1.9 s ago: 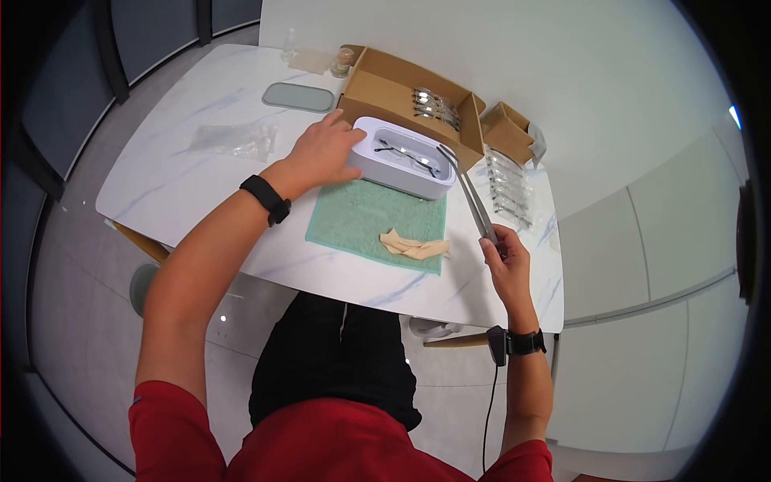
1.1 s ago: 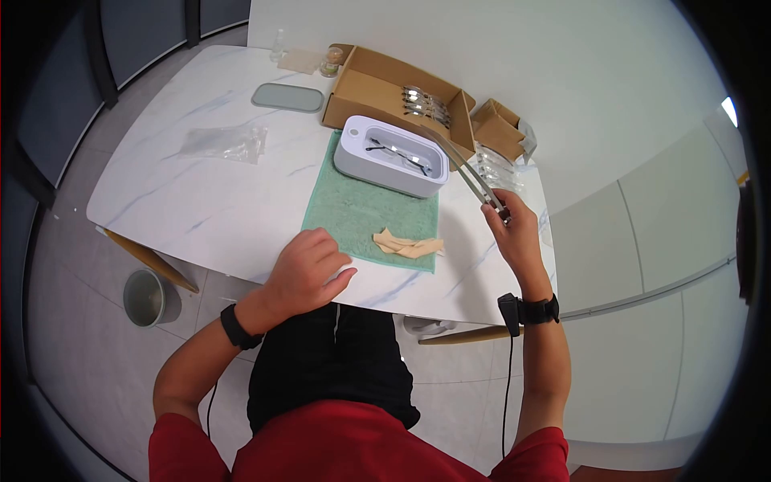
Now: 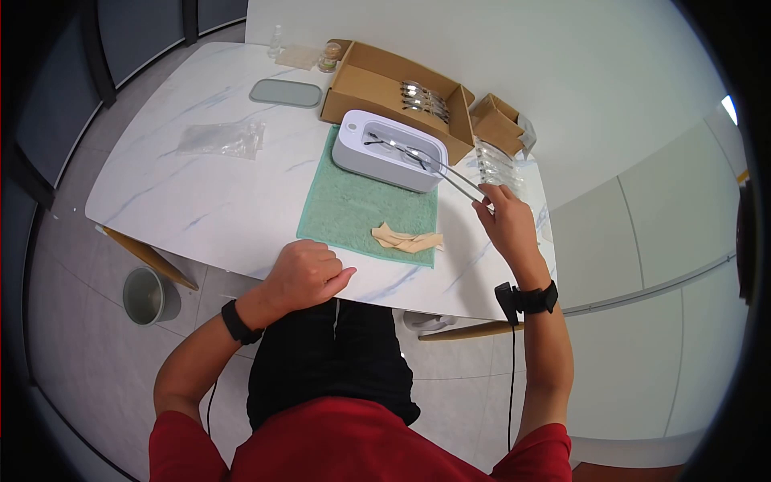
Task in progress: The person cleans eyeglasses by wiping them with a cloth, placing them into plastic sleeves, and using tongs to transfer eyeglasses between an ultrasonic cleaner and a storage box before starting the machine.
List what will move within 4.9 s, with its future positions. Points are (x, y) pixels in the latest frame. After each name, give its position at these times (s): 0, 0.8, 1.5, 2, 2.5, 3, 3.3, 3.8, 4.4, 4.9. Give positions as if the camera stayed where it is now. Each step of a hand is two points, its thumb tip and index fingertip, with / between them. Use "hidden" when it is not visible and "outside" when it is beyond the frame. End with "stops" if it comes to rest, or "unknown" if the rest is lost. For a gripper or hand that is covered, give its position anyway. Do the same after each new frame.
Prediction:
long metal tongs: (452, 176) (444, 166) (448, 206) (476, 189) (478, 121) (463, 117) (482, 122) (471, 145) (516, 162) (472, 196)
dark thin-framed eyeglasses: (396, 149) (397, 142) (378, 177) (382, 200) stops
dark thin-framed eyeglasses: (424, 108) (424, 108) (424, 108) (424, 108) (424, 108) (424, 108) (431, 106) (399, 128) (398, 153) (398, 153)
right hand: (477, 206)/(482, 192) (477, 196)/(480, 185) (482, 234)/(483, 219) (513, 219)/(518, 202) (489, 137)/(497, 129) (479, 129)/(482, 123) (498, 129)/(498, 125) (496, 163)/(500, 154) (527, 204)/(531, 186) (471, 214)/(482, 212)

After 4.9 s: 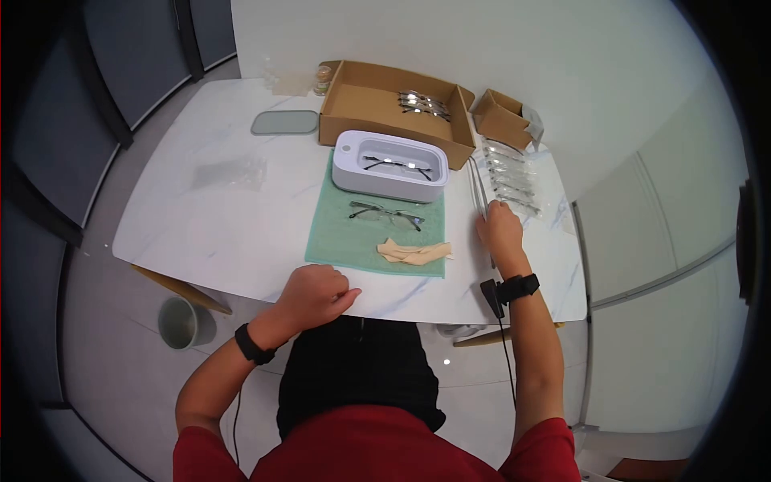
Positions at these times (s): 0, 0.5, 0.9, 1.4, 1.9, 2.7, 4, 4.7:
left hand: (352, 292)/(333, 297) (321, 184)/(342, 151) (324, 177)/(346, 149) (327, 175)/(347, 151) (318, 207)/(332, 155) (299, 278)/(289, 235) (310, 277)/(304, 232) (367, 223)/(373, 213)
right hand: (482, 218)/(493, 214) (496, 217)/(497, 223) (498, 222)/(497, 226) (499, 224)/(498, 226) (500, 223)/(499, 224) (499, 222)/(499, 225) (502, 221)/(498, 227) (415, 259)/(427, 247)

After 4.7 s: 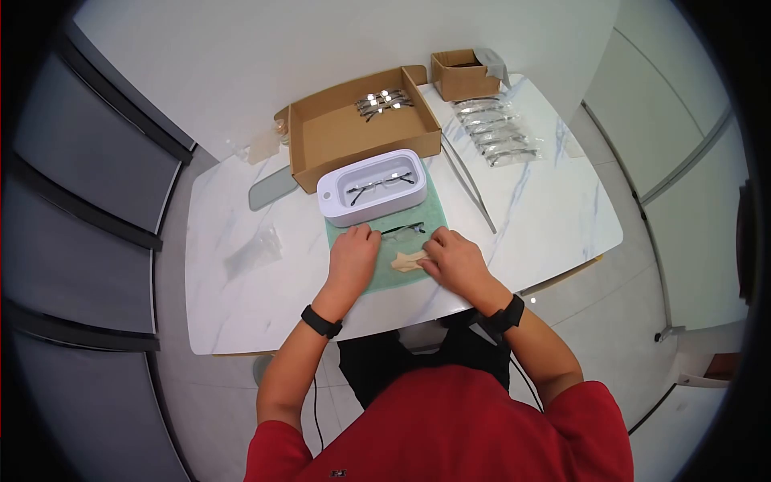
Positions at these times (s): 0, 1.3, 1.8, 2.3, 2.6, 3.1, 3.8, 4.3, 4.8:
dark thin-framed eyeglasses: (396, 231) (413, 240) (416, 256) (426, 255) (418, 250) (391, 274) (397, 293) (404, 293) (375, 284)
beige wiping cloth: (411, 260) (422, 261) (434, 227) (439, 234) (420, 281) (425, 227) stops
left hand: (372, 248)/(374, 238) (394, 258)/(403, 256) (405, 272)/(408, 270) (406, 273)/(416, 272) (400, 270)/(411, 269) (373, 294)/(377, 293) (278, 257)/(268, 261) (279, 250)/(268, 260) (268, 266)/(266, 272)
right hand: (424, 263)/(430, 249) (422, 254)/(418, 250) (437, 250)/(433, 240) (443, 238)/(444, 230) (423, 283)/(424, 275) (435, 243)/(432, 220) (428, 290)/(428, 285) (434, 292)/(434, 287) (407, 288)/(406, 280)

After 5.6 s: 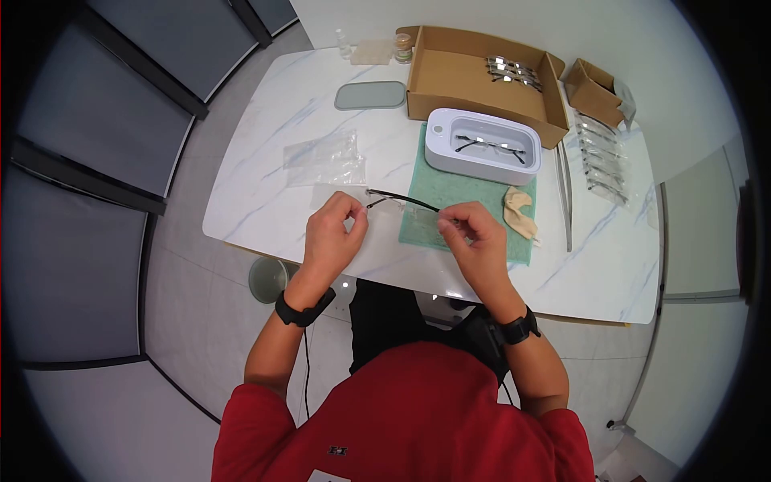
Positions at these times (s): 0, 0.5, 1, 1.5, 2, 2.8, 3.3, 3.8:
dark thin-framed eyeglasses: (405, 204) (397, 212) (392, 217) (381, 217) (382, 215) (407, 232) (431, 241) (625, 208)
clear plastic sleeve: (340, 198) (368, 200) (385, 210) (381, 215) (381, 212) (403, 233) (428, 242) (627, 209)
left hand: (361, 212)/(355, 213) (385, 222)/(380, 222) (390, 231)/(384, 231) (405, 242)/(400, 243) (413, 247)/(409, 245) (404, 241)/(402, 221) (434, 255)/(434, 233) (412, 256)/(415, 243)
right hand: (441, 223)/(444, 216) (410, 231)/(411, 221) (406, 239)/(411, 231) (418, 228)/(419, 221) (416, 226)/(414, 221) (433, 227)/(432, 221) (475, 243)/(475, 232) (650, 225)/(645, 227)

